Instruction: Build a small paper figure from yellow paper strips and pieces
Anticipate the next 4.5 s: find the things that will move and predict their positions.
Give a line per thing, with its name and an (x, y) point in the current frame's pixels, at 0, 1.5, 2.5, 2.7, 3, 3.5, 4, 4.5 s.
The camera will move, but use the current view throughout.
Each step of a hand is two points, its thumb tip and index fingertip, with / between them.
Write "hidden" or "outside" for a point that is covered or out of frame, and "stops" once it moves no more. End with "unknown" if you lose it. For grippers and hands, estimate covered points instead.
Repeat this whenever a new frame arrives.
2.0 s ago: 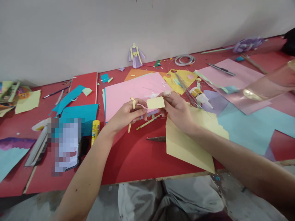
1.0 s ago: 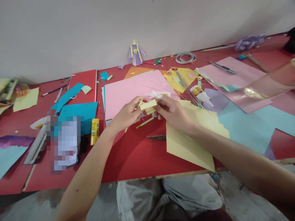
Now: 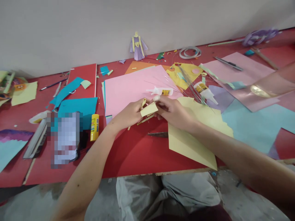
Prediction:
thin rolled yellow paper strip: (137, 114) (140, 110) (140, 110) (140, 110) (140, 110) (141, 109) stops
right hand: (154, 106)/(155, 110) (156, 110)/(153, 111) (155, 111)/(152, 111) (155, 111)/(151, 111) (155, 111)/(152, 112) (153, 112)/(152, 111) stops

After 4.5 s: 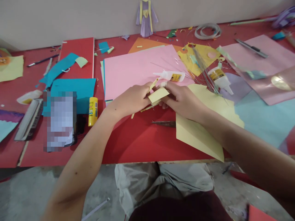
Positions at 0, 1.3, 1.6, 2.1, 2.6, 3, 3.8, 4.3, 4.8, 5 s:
small folded yellow paper piece: (159, 95) (158, 96) (156, 98) (157, 85) (162, 89) (159, 88) (158, 92) (157, 91) (156, 96) (156, 96)
thin rolled yellow paper strip: (148, 93) (147, 95) (146, 98) (147, 94) (156, 80) (156, 81) (154, 84) (154, 83) (147, 96) (146, 98)
left hand: (155, 98)/(159, 91) (152, 98)/(157, 92) (154, 98)/(158, 95) (164, 85)/(160, 89) (154, 90)/(162, 78) (158, 91)/(164, 80) (155, 94)/(164, 86) (156, 93)/(163, 89) (152, 97)/(156, 101) (152, 97)/(156, 101)
right hand: (159, 98)/(157, 96) (162, 98)/(158, 97) (165, 98)/(159, 98) (163, 88)/(164, 93) (167, 85)/(163, 85) (165, 87)/(164, 89) (165, 88)/(163, 92) (165, 88)/(163, 93) (163, 92)/(162, 97) (163, 93)/(161, 97)

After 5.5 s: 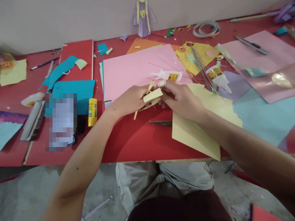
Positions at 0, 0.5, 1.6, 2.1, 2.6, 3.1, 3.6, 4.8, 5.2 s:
small folded yellow paper piece: (153, 96) (153, 95) (156, 93) (157, 93) (158, 92) (157, 93) (155, 88) (160, 82) (159, 81)
left hand: (153, 96)/(153, 102) (154, 96)/(154, 101) (155, 97)/(155, 96) (154, 97)/(155, 95) (155, 97)/(156, 94) (155, 98)/(154, 95) (159, 86)/(164, 78) (158, 76)/(164, 67) (157, 74)/(162, 68)
right hand: (158, 94)/(157, 97) (156, 94)/(155, 96) (158, 97)/(156, 96) (159, 97)/(155, 96) (158, 97)/(153, 94) (160, 97)/(158, 96) (159, 85)/(158, 89) (160, 84)/(160, 101) (160, 84)/(166, 101)

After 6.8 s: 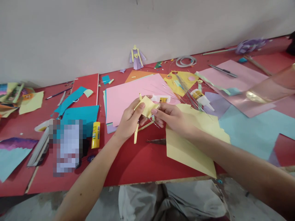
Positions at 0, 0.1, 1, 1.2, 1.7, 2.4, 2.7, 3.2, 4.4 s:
small folded yellow paper piece: (147, 106) (147, 106) (149, 110) (148, 108) (144, 105) (143, 104) (136, 100) (145, 105) (146, 107)
left hand: (147, 103)/(153, 98) (147, 102)/(153, 98) (150, 106)/(154, 109) (148, 103)/(154, 103) (143, 100)/(148, 98) (140, 98)/(146, 96) (136, 96)/(142, 93) (144, 100)/(150, 98) (148, 103)/(153, 102)
right hand: (151, 110)/(156, 118) (151, 110)/(156, 119) (149, 113)/(155, 121) (149, 114)/(154, 121) (151, 111)/(155, 119) (151, 111)/(154, 120) (150, 114)/(152, 119) (154, 112)/(156, 118) (150, 111)/(157, 124)

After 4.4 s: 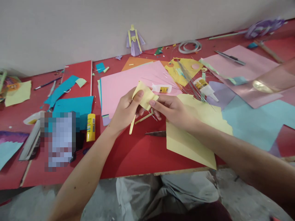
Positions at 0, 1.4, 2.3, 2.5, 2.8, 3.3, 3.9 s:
small folded yellow paper piece: (145, 96) (151, 98) (149, 96) (149, 95) (149, 96) (150, 96) (153, 95)
thin rolled yellow paper strip: (134, 117) (141, 113) (138, 112) (138, 112) (138, 112) (139, 114) (137, 119)
left hand: (147, 91)/(153, 91) (152, 99)/(155, 91) (149, 93)/(154, 87) (147, 91)/(154, 86) (147, 92)/(154, 86) (149, 94)/(152, 83) (138, 103)/(133, 83)
right hand: (149, 101)/(156, 115) (150, 97)/(154, 106) (153, 97)/(154, 105) (153, 97)/(156, 109) (150, 98)/(156, 113) (152, 100)/(158, 115) (153, 98)/(158, 117)

